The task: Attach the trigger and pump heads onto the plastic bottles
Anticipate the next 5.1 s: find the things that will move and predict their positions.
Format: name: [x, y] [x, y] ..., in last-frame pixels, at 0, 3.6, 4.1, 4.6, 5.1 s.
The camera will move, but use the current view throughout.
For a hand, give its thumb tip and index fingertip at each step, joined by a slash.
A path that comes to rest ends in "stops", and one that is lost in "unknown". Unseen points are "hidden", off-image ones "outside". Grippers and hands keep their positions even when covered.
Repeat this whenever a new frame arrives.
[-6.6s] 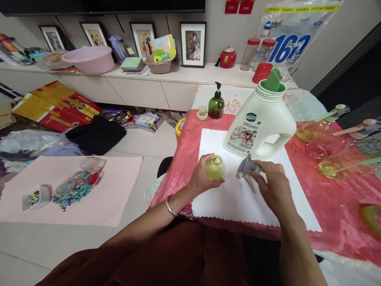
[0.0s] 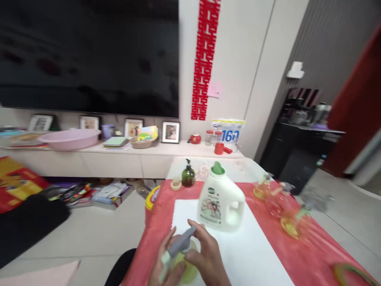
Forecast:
grey trigger spray head: [180, 243] hidden hidden hidden [294, 225]
dark green round bottle: [188, 177] hidden hidden [186, 259] [190, 259]
black pump head: [188, 164] hidden hidden [193, 246] [250, 218]
left hand: [180, 257]/[171, 236] [174, 198]/[174, 189] [181, 232]/[180, 216] [201, 267]/[194, 242] outside/[189, 238]

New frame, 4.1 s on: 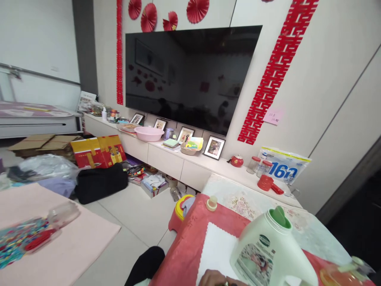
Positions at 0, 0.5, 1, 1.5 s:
dark green round bottle: hidden outside outside [220, 282]
left hand: [221, 270]/[219, 247] outside outside/[223, 283] outside/[216, 257]

